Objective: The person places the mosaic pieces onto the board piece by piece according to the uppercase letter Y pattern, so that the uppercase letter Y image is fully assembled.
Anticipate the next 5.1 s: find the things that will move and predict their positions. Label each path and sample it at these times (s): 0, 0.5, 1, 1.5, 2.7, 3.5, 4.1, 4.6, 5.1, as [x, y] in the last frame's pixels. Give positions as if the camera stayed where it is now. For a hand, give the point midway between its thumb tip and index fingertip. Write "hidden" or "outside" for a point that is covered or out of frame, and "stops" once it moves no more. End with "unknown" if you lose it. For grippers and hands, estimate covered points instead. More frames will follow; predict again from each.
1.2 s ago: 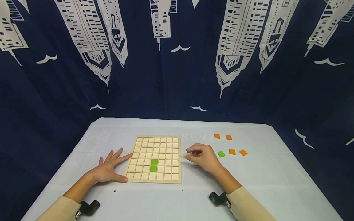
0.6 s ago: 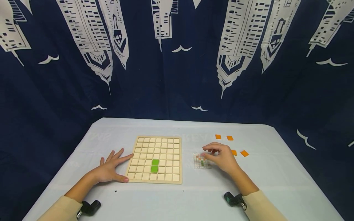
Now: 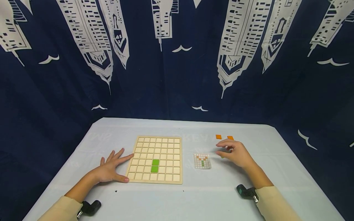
green square mosaic tile: [222, 154] [222, 154] [222, 155] [223, 155] [222, 155] [222, 152] [220, 153] [218, 155] [215, 156]
right hand: [220, 150] [225, 152] [226, 154] [226, 155] [225, 156] [225, 154] [224, 155] [221, 157] [219, 158]

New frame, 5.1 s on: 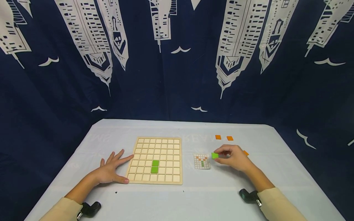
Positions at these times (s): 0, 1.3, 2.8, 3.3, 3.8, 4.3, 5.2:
green square mosaic tile: [215, 156] [197, 160] [172, 158] [166, 155] [160, 154] [157, 154] [156, 156]
right hand: [218, 158] [201, 163] [176, 160] [169, 158] [164, 155] [161, 156] [160, 158]

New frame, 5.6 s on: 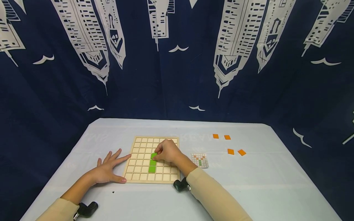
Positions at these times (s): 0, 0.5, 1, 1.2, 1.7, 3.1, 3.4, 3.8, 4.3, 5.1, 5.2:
right hand: [158, 157] [158, 158] [158, 157] [160, 155] [172, 152] [229, 150] [238, 149] [243, 152] [244, 153] stops

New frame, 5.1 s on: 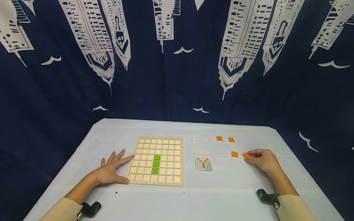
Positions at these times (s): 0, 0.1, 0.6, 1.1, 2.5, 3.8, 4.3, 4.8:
orange square mosaic tile: [246, 155] [246, 155] [246, 156] [246, 155] [239, 157] [220, 159] [210, 160] [196, 160]
right hand: [251, 157] [251, 157] [252, 157] [252, 157] [244, 159] [225, 161] [214, 163] [200, 163]

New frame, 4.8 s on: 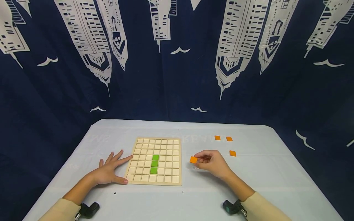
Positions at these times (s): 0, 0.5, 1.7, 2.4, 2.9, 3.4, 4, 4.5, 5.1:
orange square mosaic tile: [194, 160] [183, 157] [160, 150] [153, 146] [148, 145] [146, 144] stops
right hand: [198, 162] [188, 160] [166, 151] [157, 147] [152, 146] stops

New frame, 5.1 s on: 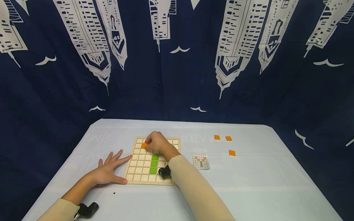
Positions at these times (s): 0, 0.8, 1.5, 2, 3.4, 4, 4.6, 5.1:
right hand: [149, 146] [153, 144] [170, 138] [185, 139] [230, 149] [234, 151] [235, 154] [236, 155]

